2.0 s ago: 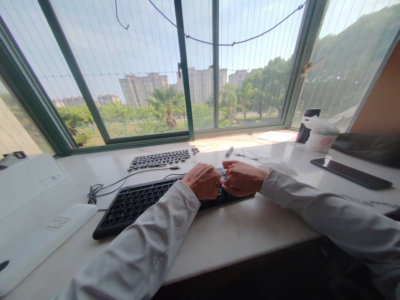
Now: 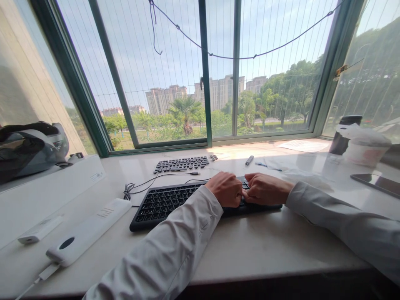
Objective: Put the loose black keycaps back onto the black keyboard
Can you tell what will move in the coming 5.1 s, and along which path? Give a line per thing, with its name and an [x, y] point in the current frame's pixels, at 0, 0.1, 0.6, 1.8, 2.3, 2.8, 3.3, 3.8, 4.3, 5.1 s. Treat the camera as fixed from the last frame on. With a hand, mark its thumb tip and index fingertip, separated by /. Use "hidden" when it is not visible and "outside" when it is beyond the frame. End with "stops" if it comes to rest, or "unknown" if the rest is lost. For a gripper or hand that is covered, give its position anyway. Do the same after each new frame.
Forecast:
black keycap: hidden hidden hidden hidden [217, 158] [219, 157] [236, 172] [235, 173] [237, 175] [238, 186]
left hand: [239, 195]/[234, 194] [239, 195]/[235, 194] [227, 179]/[224, 182] [214, 172]/[211, 174] [214, 172]/[211, 174] [215, 172]/[212, 174] [232, 177]/[231, 167] [238, 176]/[237, 170] [237, 177]/[240, 173] [226, 185]/[239, 188]
right hand: [241, 197]/[257, 201] [242, 197]/[257, 201] [243, 191]/[259, 197] [222, 160]/[225, 160] [217, 159]/[218, 159] [220, 156]/[221, 157] [238, 174]/[240, 173] [239, 174]/[235, 175] [241, 175]/[236, 176] [240, 187]/[238, 185]

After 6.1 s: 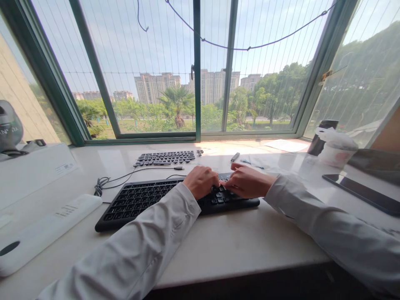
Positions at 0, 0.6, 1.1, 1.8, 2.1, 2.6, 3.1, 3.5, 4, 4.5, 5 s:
black keycap: hidden hidden hidden hidden hidden [201, 152] [202, 148] [221, 164] [220, 176] [219, 176] [218, 179]
left hand: [211, 184]/[219, 186] [209, 182]/[218, 184] [203, 178]/[211, 179] [201, 177]/[203, 177] [201, 177]/[200, 176] [203, 178]/[201, 176] [202, 174]/[201, 174] [208, 170]/[209, 169] [218, 177]/[219, 177] [217, 177]/[218, 177] [217, 180]/[214, 183]
right hand: [226, 187]/[230, 192] [225, 184]/[225, 187] [231, 190]/[222, 192] [227, 170]/[223, 169] [218, 157]/[217, 158] [203, 152]/[204, 151] [203, 147]/[206, 148] [223, 166]/[225, 165] [222, 176]/[222, 176] [222, 175]/[221, 176] [220, 178]/[219, 180]

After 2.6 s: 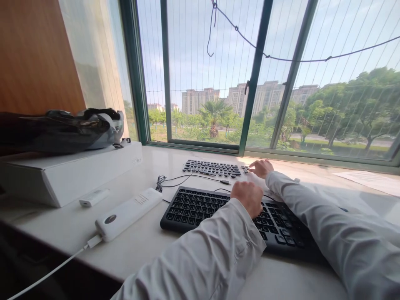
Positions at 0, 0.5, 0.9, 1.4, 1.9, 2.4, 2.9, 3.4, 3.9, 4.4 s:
black keycap: [247, 168] [252, 165] [285, 191] [284, 206] [283, 205] [280, 208] [283, 213] [284, 213] hidden hidden
left hand: [260, 202]/[255, 199] [259, 197]/[256, 196] [269, 194]/[268, 193] [284, 207]/[283, 206] [282, 207]/[280, 206] [280, 210]/[273, 212] [273, 211]/[280, 211] [276, 211]/[278, 213] [274, 206]/[272, 210] [268, 201]/[268, 203]
right hand: [250, 169]/[250, 168] [254, 164]/[255, 166] [290, 194]/[289, 193] [289, 208]/[286, 207] [289, 206]/[282, 205] [285, 208]/[280, 209] [291, 217]/[292, 223] [290, 218]/[298, 226] [293, 213]/[288, 213] [300, 230]/[287, 227]

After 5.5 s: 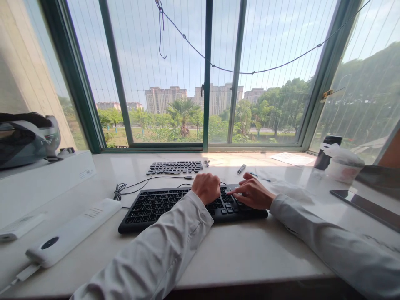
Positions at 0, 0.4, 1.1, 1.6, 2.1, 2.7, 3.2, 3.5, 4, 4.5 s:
black keycap: hidden hidden hidden hidden [209, 162] [218, 163] [224, 185] [225, 186] stops
right hand: [234, 195]/[229, 196] [234, 196]/[229, 196] [221, 168]/[221, 169] [211, 161]/[211, 159] [209, 162]/[210, 161] [218, 163]/[218, 163] [226, 186]/[226, 185] [227, 186]/[227, 187] [228, 186]/[229, 189] [229, 187]/[234, 192]

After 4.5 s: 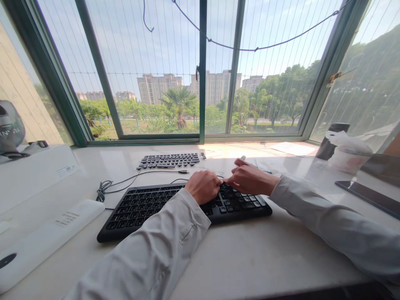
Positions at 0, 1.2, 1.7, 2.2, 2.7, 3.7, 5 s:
black keycap: hidden hidden hidden hidden hidden [205, 156] [225, 181]
left hand: [220, 184]/[220, 186] [212, 178]/[209, 181] [211, 178]/[209, 181] [211, 177]/[209, 180] [206, 179]/[206, 178] [204, 177]/[202, 177] [230, 193]/[227, 174]
right hand: [229, 183]/[234, 187] [229, 184]/[226, 185] [236, 193]/[230, 196] [230, 186]/[225, 186] [225, 172]/[221, 173] [204, 158]/[206, 156] [224, 177]/[225, 182]

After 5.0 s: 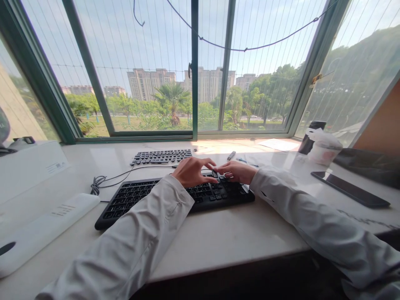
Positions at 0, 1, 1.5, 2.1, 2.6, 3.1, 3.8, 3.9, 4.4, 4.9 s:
black keycap: [214, 172] [210, 176] [208, 179] [210, 181] [209, 182] [209, 182] [211, 183] [211, 184] [212, 185] [214, 186]
left hand: [218, 183]/[216, 166] [209, 174]/[207, 176] [207, 175]/[204, 176] [207, 178]/[204, 181] [207, 177]/[202, 180] [206, 177]/[202, 181] [207, 178]/[203, 181] [207, 179]/[206, 182] [210, 184]/[209, 186] [212, 185]/[205, 188]
right hand: [213, 170]/[215, 174] [217, 184]/[211, 179] [214, 189]/[211, 181] [216, 187]/[214, 188] [216, 187]/[211, 180] [216, 189]/[212, 184] [217, 186]/[212, 185] [216, 186]/[211, 183] [216, 187]/[214, 188] [218, 188]/[222, 192]

